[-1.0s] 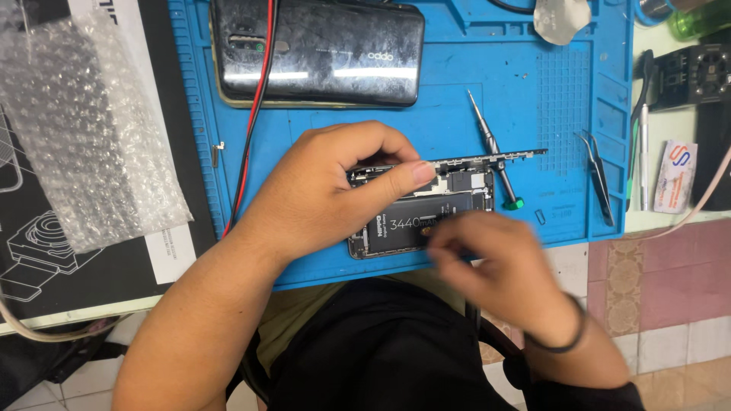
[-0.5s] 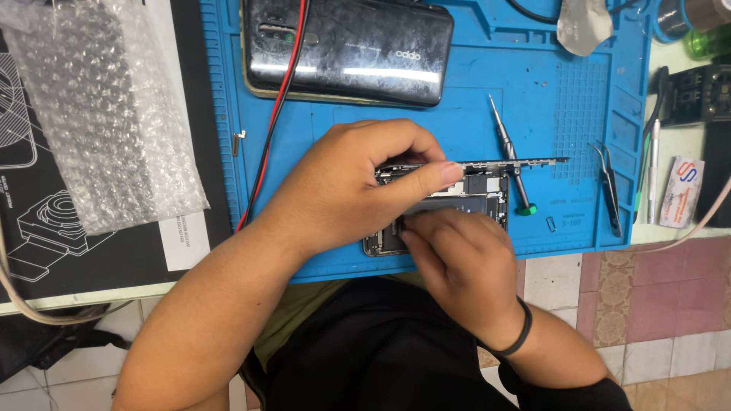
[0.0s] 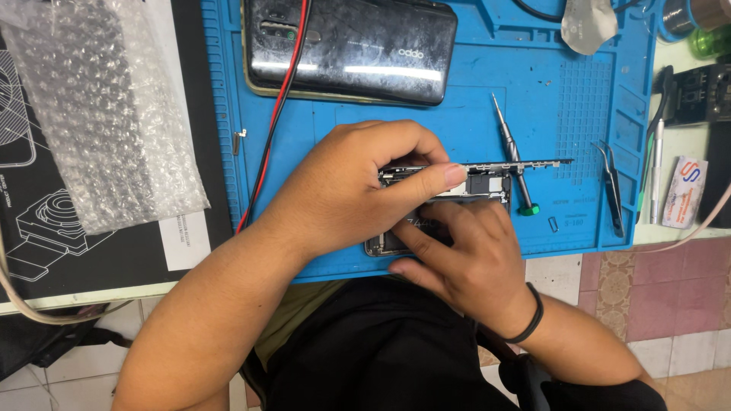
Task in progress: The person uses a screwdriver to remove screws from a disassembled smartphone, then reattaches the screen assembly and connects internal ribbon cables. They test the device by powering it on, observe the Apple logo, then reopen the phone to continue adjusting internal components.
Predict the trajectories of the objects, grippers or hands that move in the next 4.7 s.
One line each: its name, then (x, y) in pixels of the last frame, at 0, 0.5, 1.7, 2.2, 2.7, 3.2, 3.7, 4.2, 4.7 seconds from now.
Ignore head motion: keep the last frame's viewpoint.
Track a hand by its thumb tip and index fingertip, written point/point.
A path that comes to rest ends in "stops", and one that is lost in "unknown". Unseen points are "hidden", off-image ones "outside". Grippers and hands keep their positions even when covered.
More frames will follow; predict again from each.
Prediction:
opened smartphone with screen assembly: (445, 196) (447, 195) (445, 189) (452, 190) (442, 213) (441, 211) (446, 206) stops
silver screwdriver with green cap: (513, 154) (513, 154) (513, 154) (513, 154) (513, 154) (507, 159) (636, 158) (665, 158) (663, 159)
left hand: (460, 180)/(446, 178) (459, 182)/(446, 180) (458, 181)/(444, 179) (448, 182)/(436, 176) (425, 191)/(420, 170) (411, 193)/(409, 171) (408, 191)/(416, 167) (397, 193)/(411, 182) (393, 194)/(407, 191)
right hand: (394, 268)/(396, 225) (393, 265)/(393, 224) (383, 247)/(396, 214) (386, 246)/(394, 215) (513, 240)/(530, 235) (504, 194)/(516, 177) (635, 184)/(633, 169) (668, 193)/(670, 179) (666, 177)/(681, 167)

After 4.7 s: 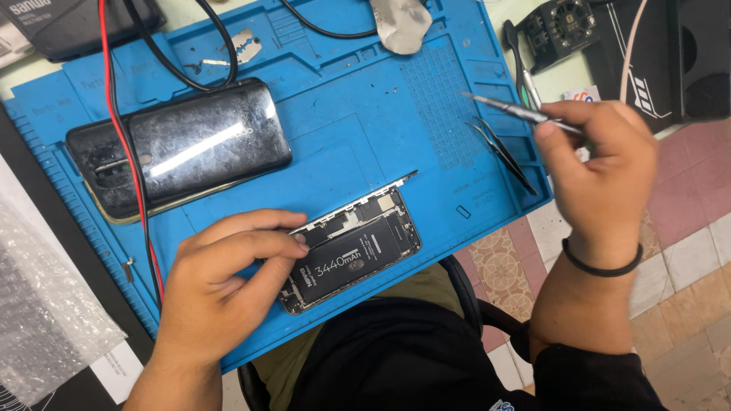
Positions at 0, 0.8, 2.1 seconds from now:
silver screwdriver with green cap: (528, 114) (483, 114) (526, 112)
left hand: (290, 251)/(299, 245) (306, 255)/(300, 243) (308, 258)/(293, 236)
right hand: (544, 125)/(553, 111) (496, 128)/(501, 118) (530, 165)/(533, 157)

